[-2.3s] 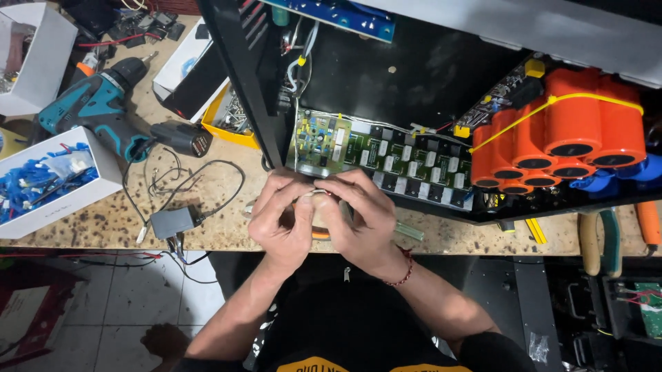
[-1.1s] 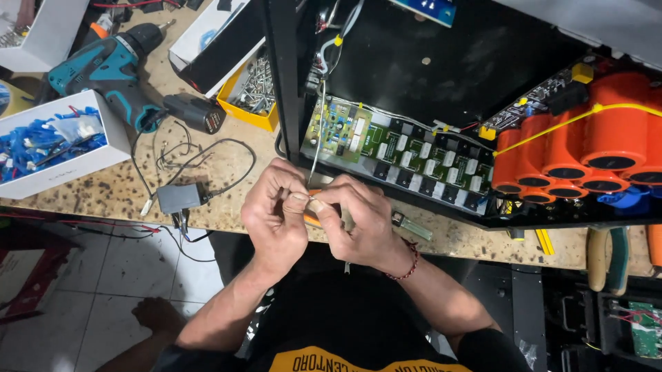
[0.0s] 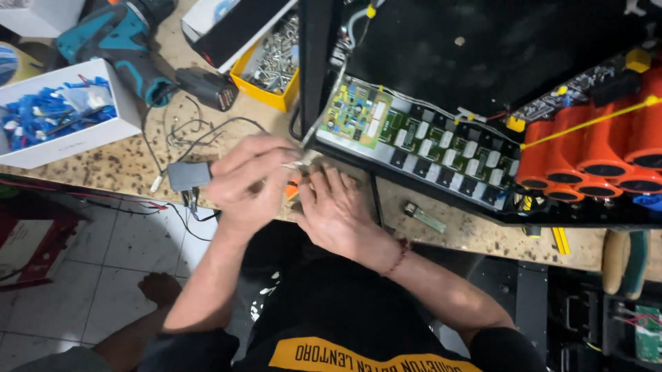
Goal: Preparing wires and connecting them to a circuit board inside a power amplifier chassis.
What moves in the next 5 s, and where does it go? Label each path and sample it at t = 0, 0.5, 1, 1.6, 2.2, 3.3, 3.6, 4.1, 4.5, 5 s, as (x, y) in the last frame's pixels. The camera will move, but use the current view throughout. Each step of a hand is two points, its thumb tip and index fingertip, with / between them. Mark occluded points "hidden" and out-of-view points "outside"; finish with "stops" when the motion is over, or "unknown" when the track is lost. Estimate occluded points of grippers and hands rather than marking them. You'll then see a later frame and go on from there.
orange-handled cutting pliers: (293, 189) (345, 190) (361, 199) (369, 202) (365, 201) (428, 190) (357, 213) (305, 187) (376, 218) (384, 212)
thin grey-white cable: (316, 129) (312, 125) (331, 126) (324, 125) (320, 127) (327, 110) (319, 123) (320, 118) (333, 117) (335, 124)
left hand: (294, 158)/(298, 162) (297, 154)/(302, 158) (327, 163)/(334, 165) (333, 161)/(332, 168) (331, 161)/(327, 173) (309, 164)/(319, 178) (292, 137)/(303, 153) (284, 145)/(293, 145) (319, 163)/(323, 157) (330, 165)/(336, 170)
right hand: (293, 214)/(302, 183) (345, 198)/(348, 214) (372, 232)/(353, 213) (363, 233)/(361, 233) (355, 229)/(355, 218) (411, 201)/(419, 187) (350, 235)/(378, 205) (294, 207)/(323, 188) (361, 250)/(326, 242) (355, 241)/(347, 247)

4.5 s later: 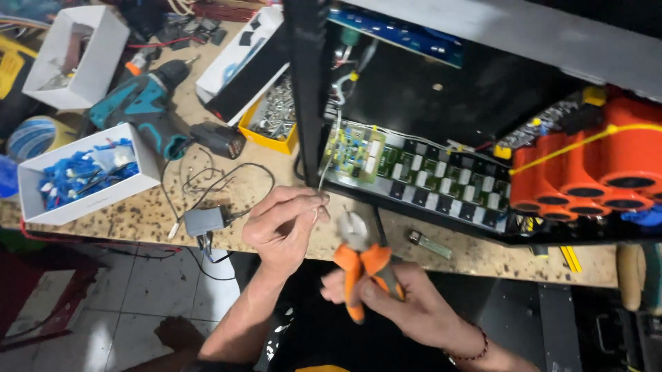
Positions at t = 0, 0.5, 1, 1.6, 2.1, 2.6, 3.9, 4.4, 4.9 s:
orange-handled cutting pliers: (363, 261) (364, 253) (367, 250) (378, 256) (363, 238) (369, 234) (411, 218) (403, 222) (386, 207)
thin grey-white cable: (327, 165) (329, 170) (328, 171) (322, 173) (327, 176) (326, 175) (325, 181) (329, 182) (333, 182)
left hand: (318, 207)/(321, 201) (329, 206)/(334, 212) (330, 209)/(339, 216) (311, 212)/(319, 217) (319, 212)/(328, 217) (314, 206)/(330, 215) (338, 220)/(338, 221) (342, 218)/(342, 222) (334, 220)/(343, 225)
right hand: (361, 286)/(330, 280) (358, 276)/(351, 283) (355, 271)/(357, 249) (364, 275)/(358, 230) (363, 260)/(367, 238) (367, 243)/(375, 235) (368, 245)/(367, 237) (367, 230)/(366, 226) (366, 223)/(364, 215)

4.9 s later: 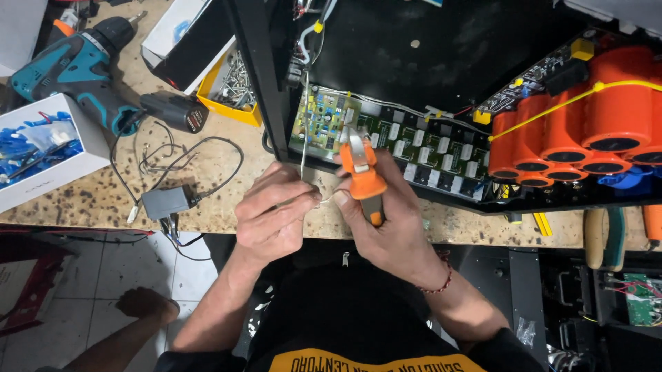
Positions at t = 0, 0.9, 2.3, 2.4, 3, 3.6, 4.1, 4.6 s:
orange-handled cutting pliers: (363, 179) (358, 196) (352, 201) (352, 200) (354, 200) stops
left hand: (308, 195)/(318, 200) (300, 186)/(303, 180) (312, 189)/(312, 193) stops
right hand: (341, 197)/(340, 188) (340, 205)/(357, 195) (341, 203)/(355, 200) (342, 203)/(354, 197) (347, 207)/(356, 203) (350, 202)/(359, 196) (356, 201)/(361, 198) (361, 201)/(375, 208)

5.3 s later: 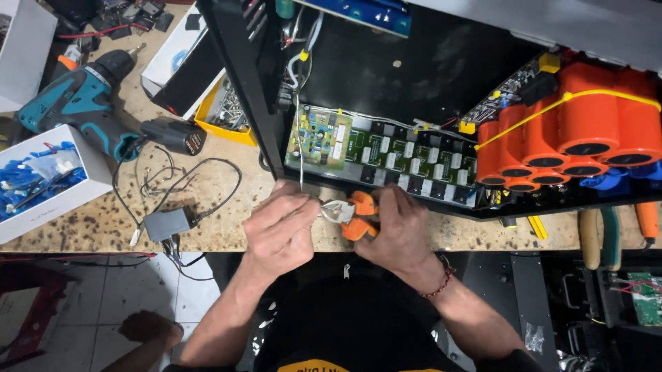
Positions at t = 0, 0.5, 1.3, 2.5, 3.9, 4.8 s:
orange-handled cutting pliers: (359, 216) (369, 226) (371, 223) (343, 204) (349, 215) (345, 235)
thin grey-white cable: (301, 161) (309, 158) (299, 155) (289, 157) (280, 156) (276, 149)
left hand: (308, 204)/(323, 217) (326, 207)/(334, 208) (295, 193)/(299, 183) (299, 195)/(305, 203) (293, 196)/(291, 199) (258, 184)/(263, 192)
right hand: (369, 218)/(372, 200) (379, 240)/(383, 228) (367, 242)/(386, 222) (358, 201)/(371, 211) (356, 226)/(354, 208) (336, 243)/(341, 232)

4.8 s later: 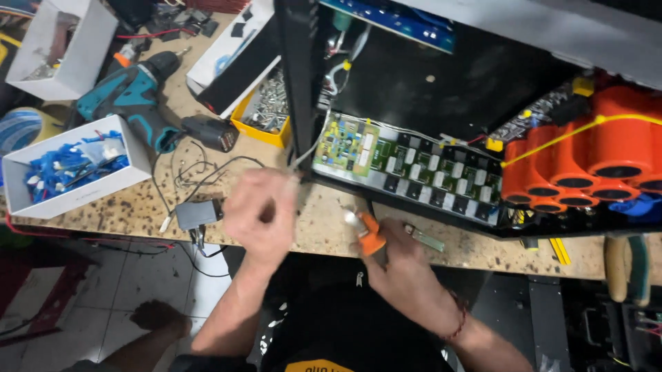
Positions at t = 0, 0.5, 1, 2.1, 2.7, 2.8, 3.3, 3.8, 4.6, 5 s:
orange-handled cutting pliers: (369, 236) (361, 225) (349, 212) stops
thin grey-white cable: (311, 149) (314, 161) (329, 167) (327, 162) (336, 165) (337, 165) (335, 163) (332, 165) (332, 161) (333, 160)
left hand: (293, 180)/(296, 187) (309, 202)/(314, 198) (339, 211)/(345, 214) (339, 197)/(343, 200) (344, 202)/(353, 205) (343, 202)/(352, 208) (340, 199)/(349, 204) (337, 200)/(347, 207) (341, 202)/(354, 206) (339, 200)/(347, 203)
right hand: (357, 245)/(363, 235) (299, 225)/(319, 207) (358, 200)/(349, 195) (361, 192)/(353, 187) (362, 199)/(353, 202) (361, 203)/(351, 203) (362, 200)/(354, 194) (359, 198)/(354, 200) (357, 199)/(357, 204) (357, 202)/(352, 195)

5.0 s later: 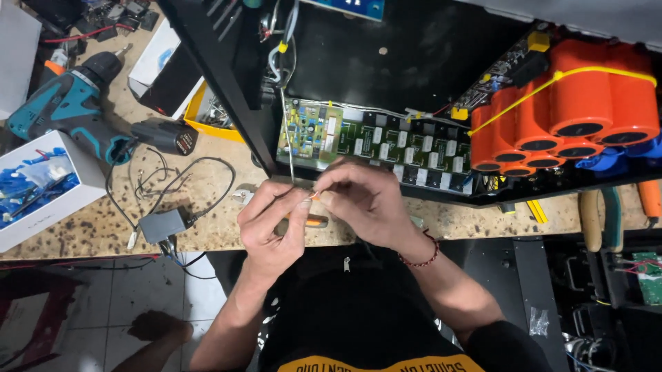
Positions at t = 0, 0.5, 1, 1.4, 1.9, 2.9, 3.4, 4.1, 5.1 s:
thin grey-white cable: (290, 153) (290, 154) (284, 149) (286, 166) (289, 168) (289, 156) (297, 152) (292, 151) (285, 154)
left hand: (303, 194)/(312, 196) (308, 194)/(318, 198) (300, 196)/(304, 191) (297, 212)/(307, 214) (291, 214)/(305, 223) (307, 193)/(319, 198) (305, 188)/(319, 193) (297, 189)/(307, 190) (305, 196)/(305, 196)
right hand: (321, 194)/(315, 187) (320, 192)/(317, 196) (320, 193)/(317, 197) (313, 219)/(306, 214) (314, 214)/(304, 214) (332, 188)/(320, 190) (337, 168)/(326, 172) (313, 185)/(306, 183) (314, 197)/(309, 197)

